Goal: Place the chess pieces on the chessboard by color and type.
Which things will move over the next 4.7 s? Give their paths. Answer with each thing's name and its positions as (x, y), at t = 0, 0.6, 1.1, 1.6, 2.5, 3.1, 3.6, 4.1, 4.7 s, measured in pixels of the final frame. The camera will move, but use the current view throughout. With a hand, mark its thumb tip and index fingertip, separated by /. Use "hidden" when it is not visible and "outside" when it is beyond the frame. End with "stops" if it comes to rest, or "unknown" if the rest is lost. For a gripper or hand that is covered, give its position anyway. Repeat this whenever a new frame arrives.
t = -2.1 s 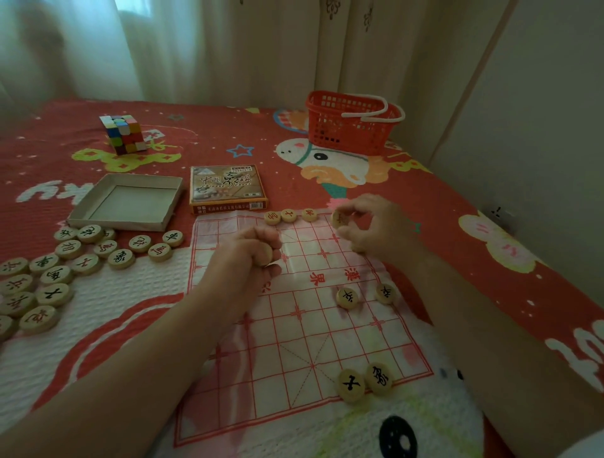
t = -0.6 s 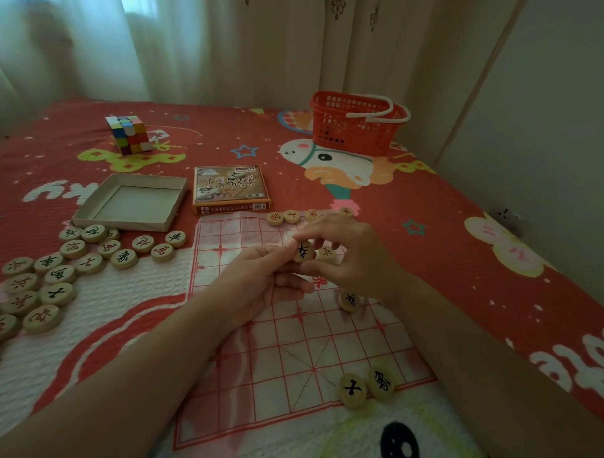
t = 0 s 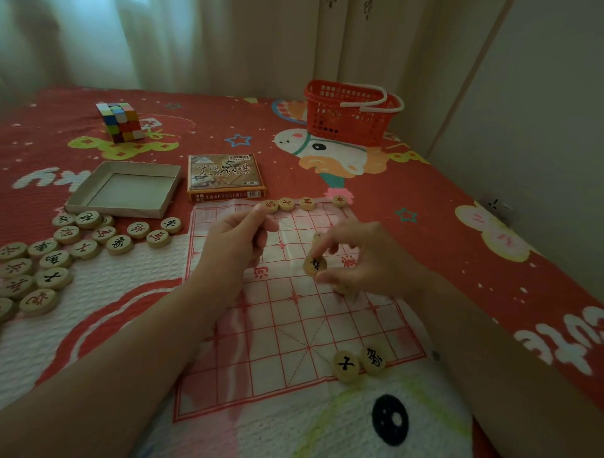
wooden black soldier chess piece: (315, 265) (300, 297) stops
wooden black chariot chess piece: (171, 225) (170, 224) (170, 224) (149, 231) hidden hidden hidden hidden hidden
bunch of wooden chess pieces: hidden hidden hidden outside outside (24, 298) (10, 306) (29, 265) (31, 269)
left hand: (262, 203)/(277, 228) (196, 212)/(208, 240) (12, 295)/outside (16, 284)/outside (6, 269)/(5, 268) (36, 295)/(28, 282) (29, 298)/(33, 285) (25, 264)/(27, 264) (30, 266)/(31, 259)
right hand: (313, 277)/(310, 257) (266, 282)/(268, 265) (169, 229)/(151, 214) (142, 238)/(132, 234) (121, 215)/(107, 222) (101, 222)/(89, 230) (93, 232)/(84, 238) (70, 230)/(60, 239) (80, 239)/(69, 246)

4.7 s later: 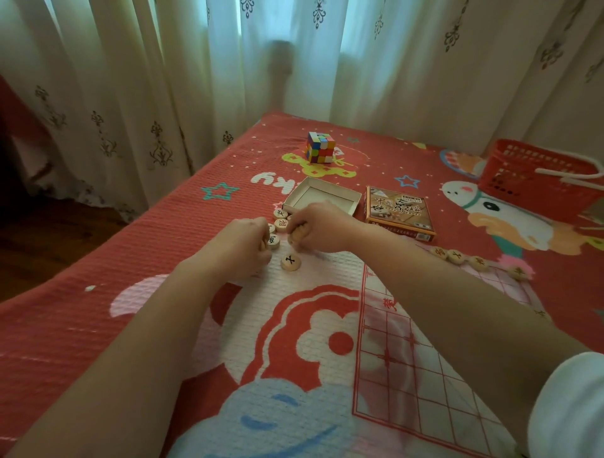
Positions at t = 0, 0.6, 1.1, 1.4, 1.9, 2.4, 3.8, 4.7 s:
wooden black chariot chess piece: hidden hidden hidden hidden (362, 228) (462, 281) (401, 322) (374, 322)
bunch of wooden chess pieces: (264, 244) (260, 229) (258, 235) (260, 235) (319, 251) (414, 298) (343, 276) (351, 292)
left hand: (266, 242)/(265, 237) (268, 212)/(282, 213) (255, 194)/(281, 205) (274, 212)/(295, 214) (337, 240)/(345, 224) (452, 275)/(446, 292) (368, 257)/(375, 242) (383, 274)/(389, 277)
right hand: (298, 234)/(286, 235) (275, 214)/(268, 191) (250, 253)/(233, 225) (275, 228)/(269, 212) (350, 235)/(346, 215) (444, 292)/(448, 250) (387, 327)/(389, 308) (371, 286)/(370, 260)

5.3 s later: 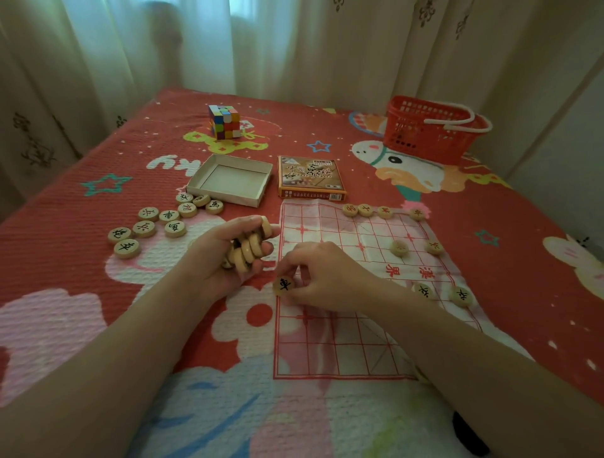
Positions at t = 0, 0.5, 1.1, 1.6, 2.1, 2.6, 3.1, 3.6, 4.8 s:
wooden black chariot chess piece: (284, 285) (279, 361) (278, 369) stops
wooden red soldier chess piece: (266, 228) (272, 232) (290, 245) (305, 243) (306, 237) (308, 244) (331, 232) (366, 233) (363, 246)
bunch of wooden chess pieces: (243, 250) (252, 254) (263, 268) (262, 268) (269, 273) (274, 277) (271, 274) (276, 245) (302, 252)
left hand: (263, 219)/(280, 232) (271, 225)/(285, 238) (288, 242)/(300, 236) (287, 246)/(302, 234) (294, 242)/(302, 245) (300, 248)/(300, 252) (299, 247)/(303, 248) (294, 221)/(298, 222) (322, 233)/(336, 220)
right hand: (279, 289)/(272, 275) (279, 375)/(271, 342) (292, 260)/(287, 230) (290, 257)/(296, 231) (305, 238)/(300, 227) (313, 230)/(300, 237) (320, 240)/(316, 218) (360, 239)/(360, 229) (339, 234)/(326, 213)

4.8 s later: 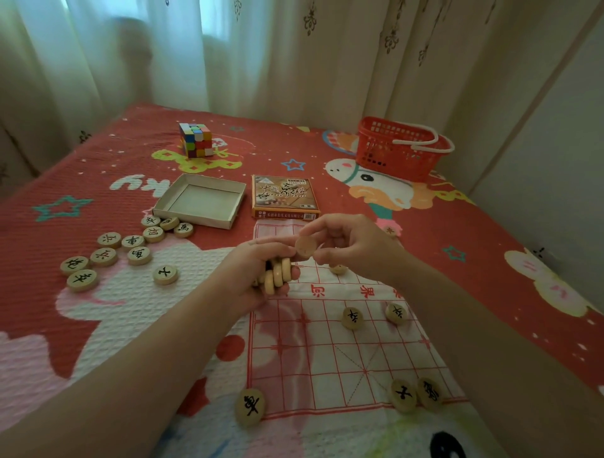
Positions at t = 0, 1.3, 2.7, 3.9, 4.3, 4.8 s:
wooden red chariot chess piece: (305, 246) (259, 221) stops
wooden black general chess piece: hidden hidden hidden (267, 236) (276, 228) (282, 235)
bunch of wooden chess pieces: (276, 275) (243, 249) (239, 245) (256, 264) (243, 250) (258, 258)
left hand: (295, 255)/(310, 241) (252, 229)/(259, 222) (243, 227)/(254, 222) (271, 224)/(283, 241) (258, 231)/(275, 238) (284, 239)/(286, 247)
right hand: (313, 256)/(299, 236) (260, 222)/(259, 221) (283, 228)/(282, 211) (265, 246)/(256, 223) (272, 241)/(266, 212) (276, 247)/(268, 218)

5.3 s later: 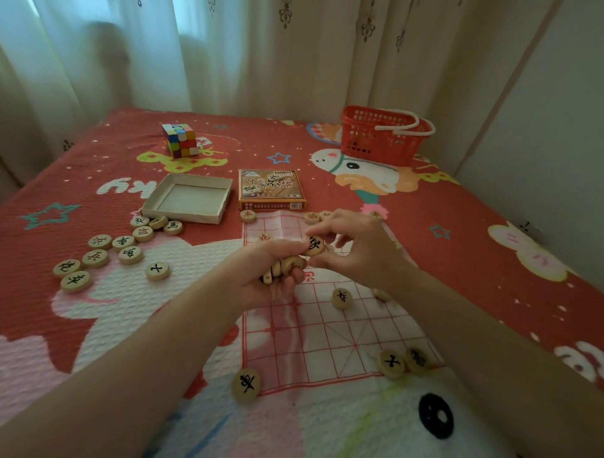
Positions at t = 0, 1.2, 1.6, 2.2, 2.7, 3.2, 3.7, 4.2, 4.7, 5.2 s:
wooden black general chess piece: (314, 246) (367, 371) stops
wooden red horse chess piece: hidden hidden hidden (316, 273) (332, 264) (331, 264) (351, 245) (365, 211) (362, 218) hidden
bunch of wooden chess pieces: (281, 268) (290, 276) (292, 281) (292, 283) (294, 282) (293, 283) (272, 264) (264, 255) (268, 254) (272, 255)
left hand: (312, 249)/(314, 254) (317, 267)/(325, 266) (322, 269)/(327, 269) (320, 265)/(333, 269) (328, 262)/(328, 273) (327, 265)/(326, 274) (294, 235)/(300, 251) (269, 202)/(274, 238) (273, 206)/(285, 240) (274, 207)/(301, 238)
right hand: (306, 260)/(303, 232) (368, 385)/(349, 356) (372, 364)/(348, 337) (305, 287)/(307, 260) (318, 276)/(326, 250) (326, 275)/(330, 248) (350, 255)/(353, 239) (367, 217)/(365, 208) (358, 220)/(356, 217) (291, 222)/(287, 205)

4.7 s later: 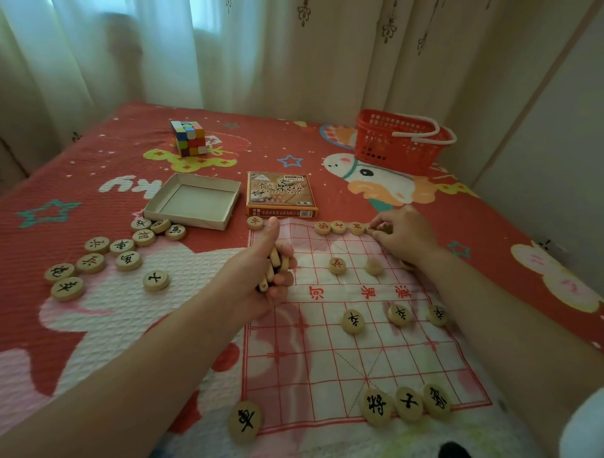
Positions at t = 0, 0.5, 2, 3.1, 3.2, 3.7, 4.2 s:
wooden black elephant chess piece: hidden hidden (317, 223) (315, 413) stops
round wooden chess piece: hidden hidden (259, 249) (281, 263) (286, 265) (312, 275) (321, 274)
bunch of wooden chess pieces: (273, 268) (277, 268) (247, 263) (260, 281) (264, 281) (277, 293) (284, 298)
left hand: (281, 215)/(292, 254) (282, 216)/(309, 251) (268, 238)/(282, 237) (291, 252)/(295, 249) (293, 255)/(299, 251) (314, 266)/(328, 273) (319, 255)/(325, 282)
right hand: (370, 230)/(368, 227) (300, 234)/(296, 215) (312, 233)/(307, 207) (312, 434)/(302, 395) (311, 417)/(305, 381) (306, 286)/(307, 264) (315, 290)/(324, 260)

